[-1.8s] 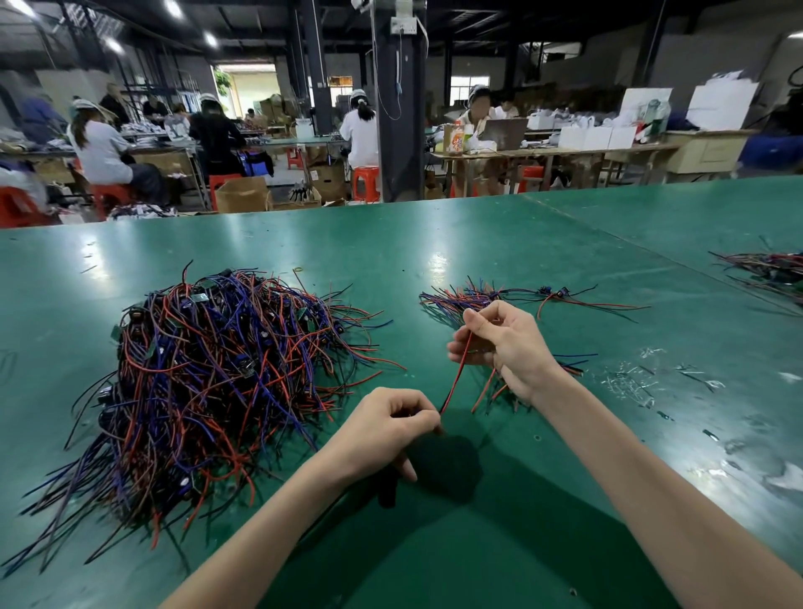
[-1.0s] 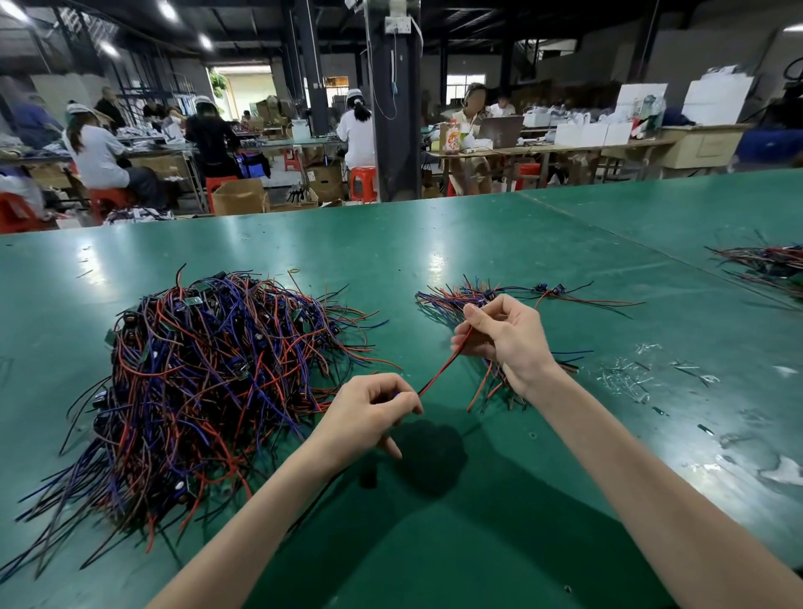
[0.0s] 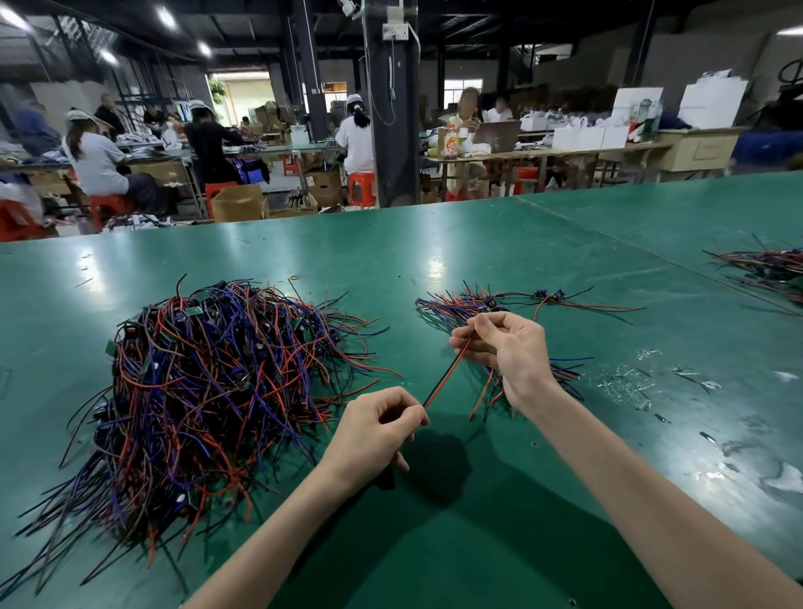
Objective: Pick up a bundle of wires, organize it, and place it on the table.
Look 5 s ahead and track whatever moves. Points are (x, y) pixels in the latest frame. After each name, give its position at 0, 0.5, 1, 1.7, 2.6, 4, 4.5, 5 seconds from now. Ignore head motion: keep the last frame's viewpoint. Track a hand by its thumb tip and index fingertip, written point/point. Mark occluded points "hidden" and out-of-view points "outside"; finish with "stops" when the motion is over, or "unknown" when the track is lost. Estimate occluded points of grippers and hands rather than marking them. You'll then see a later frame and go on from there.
red, black and blue wire bundle with small module: (414, 417) (412, 415) (409, 414) (399, 410) (387, 381) (333, 340) (330, 335) (321, 348)
left hand: (418, 411)/(423, 427) (419, 409)/(423, 425) (415, 407)/(420, 422) (404, 402)/(411, 418) (390, 363)/(396, 366) (349, 346)/(350, 337) (346, 340)/(348, 334) (335, 350)/(338, 347)
right hand: (473, 317)/(470, 325) (474, 315)/(473, 323) (473, 316)/(471, 322) (489, 316)/(492, 307) (381, 401)/(383, 405) (388, 420)/(394, 424) (387, 418)/(390, 419) (372, 440)/(375, 438)

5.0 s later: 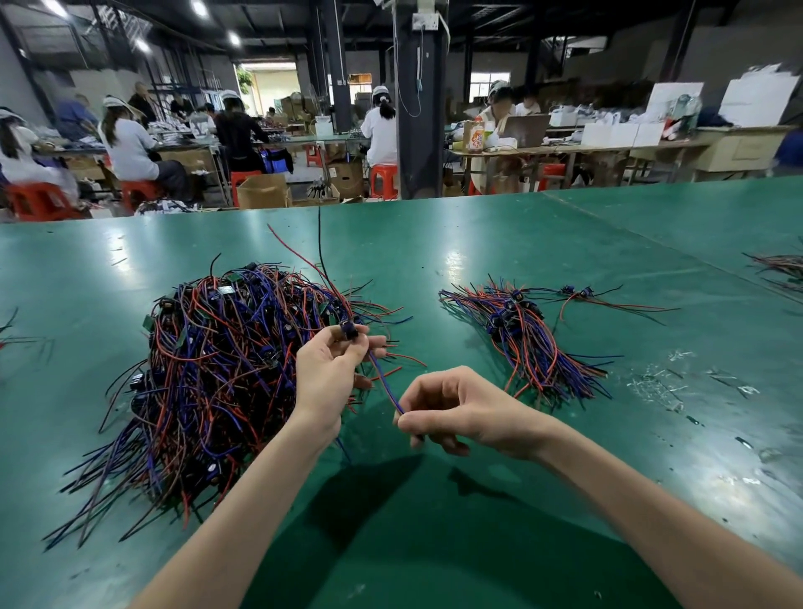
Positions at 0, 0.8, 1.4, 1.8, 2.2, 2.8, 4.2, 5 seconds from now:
red, black and blue wire bundle with small module: (350, 330) (362, 328) (333, 318) (331, 325) (336, 323) (349, 323) (511, 340) hidden
left hand: (362, 335)/(366, 331) (377, 333)/(379, 329) (349, 321)/(352, 317) (347, 328)/(350, 323) (352, 326)/(355, 321) (364, 328)/(367, 323) (495, 351)/(491, 345) (281, 289)/(265, 276)
right hand: (399, 423)/(402, 421) (433, 419)/(434, 414) (406, 414)/(393, 415) (406, 421)/(394, 421) (408, 425)/(397, 425) (421, 351)/(408, 397) (518, 336)/(512, 347) (479, 335)/(482, 335)

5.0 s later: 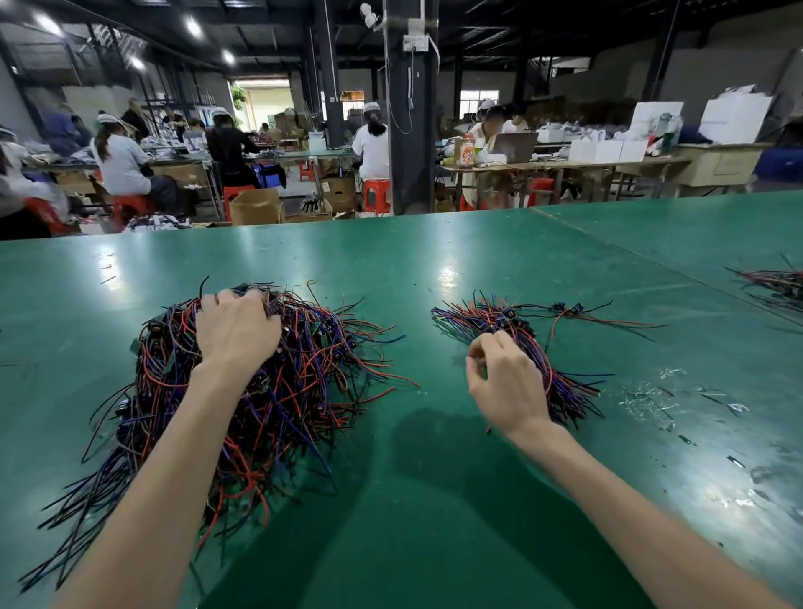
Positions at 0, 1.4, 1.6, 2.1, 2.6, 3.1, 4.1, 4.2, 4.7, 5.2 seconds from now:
red, black and blue wire bundle with small module: hidden (311, 339) (327, 359) (400, 334) (415, 346) (411, 374) (413, 401) (412, 401) (414, 415) (417, 422)
left hand: (273, 312)/(256, 298) (295, 298)/(252, 257) (328, 300)/(280, 252) (381, 335)/(346, 314) (409, 384)/(402, 367) (418, 383)/(413, 379) (422, 387)/(424, 397) (421, 385)/(425, 400) (427, 399)/(431, 399) (432, 405)/(429, 411)
right hand: (471, 356)/(474, 356) (329, 358)/(325, 354) (336, 368)/(333, 361) (399, 325)/(404, 323) (420, 328)/(418, 330) (400, 363)/(398, 355) (438, 316)/(442, 320) stops

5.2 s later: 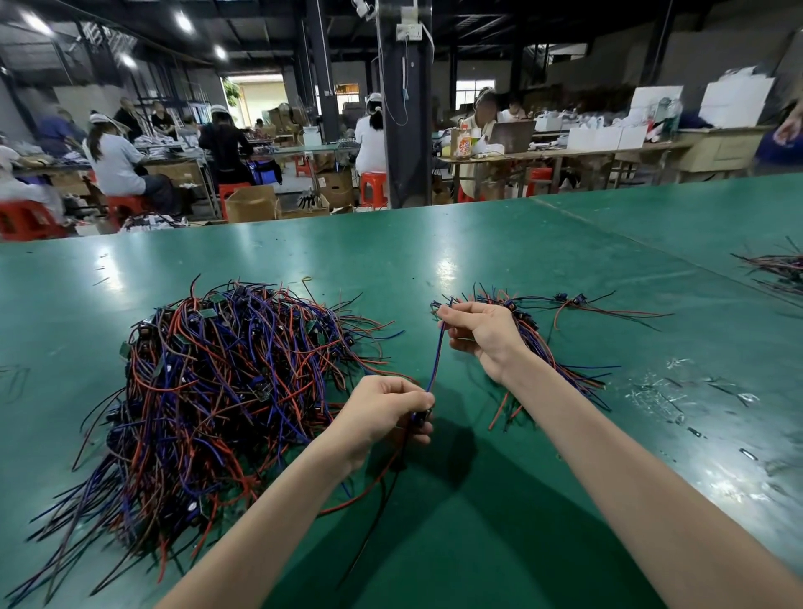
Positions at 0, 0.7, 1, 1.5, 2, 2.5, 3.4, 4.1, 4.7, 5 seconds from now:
red, black and blue wire bundle with small module: (418, 418) (420, 418) (419, 419) (423, 425) (429, 435) (427, 434) (423, 425) stops
left hand: (433, 401)/(429, 407) (435, 401)/(431, 407) (434, 401)/(430, 407) (437, 410)/(433, 416) (443, 421)/(442, 429) (445, 421)/(437, 428) (440, 410)/(434, 415) stops

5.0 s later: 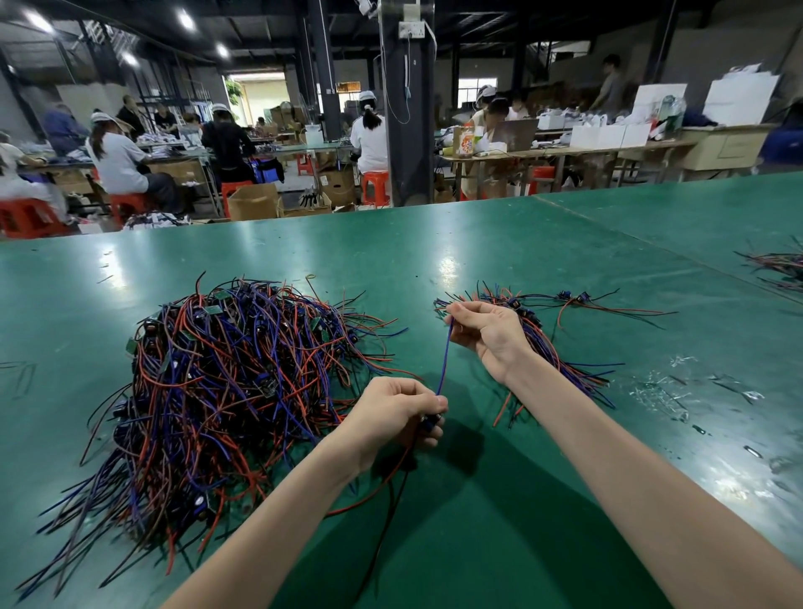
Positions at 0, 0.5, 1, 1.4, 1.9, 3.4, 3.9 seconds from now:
red, black and blue wire bundle with small module: (429, 421) (400, 364) (401, 348) (390, 340) (349, 314) (337, 317) (339, 316)
left hand: (446, 402)/(441, 412) (408, 343)/(410, 351) (399, 332)/(407, 334) (394, 342)/(401, 344) (353, 317)/(360, 314) (341, 318)/(348, 318) (341, 316)/(348, 317)
right hand: (448, 308)/(450, 310) (439, 324)/(420, 342) (388, 369)/(385, 375) (389, 381)/(377, 374) (393, 410)/(381, 405) (393, 424)/(384, 410) (392, 428)/(390, 410)

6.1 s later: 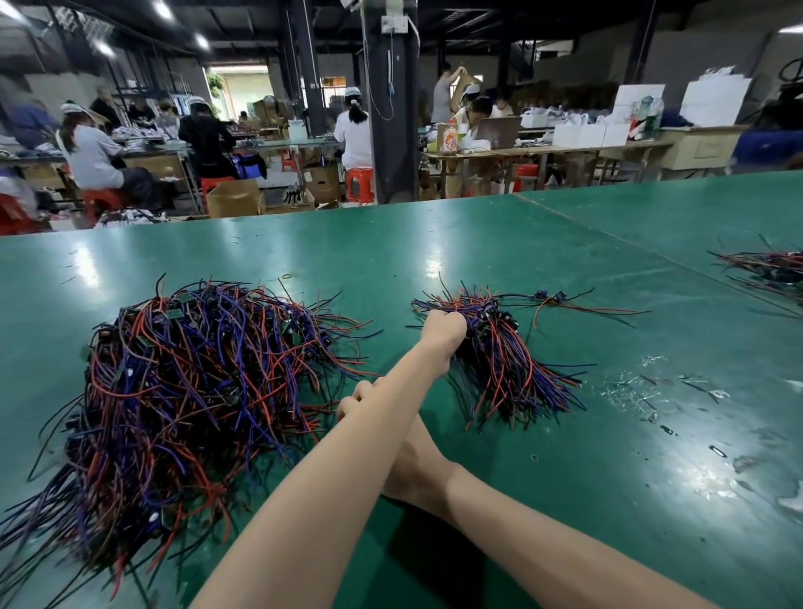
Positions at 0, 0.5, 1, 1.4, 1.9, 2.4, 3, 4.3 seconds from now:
red, black and blue wire bundle with small module: hidden hidden hidden hidden (187, 305) (178, 291) (215, 227) (415, 338)

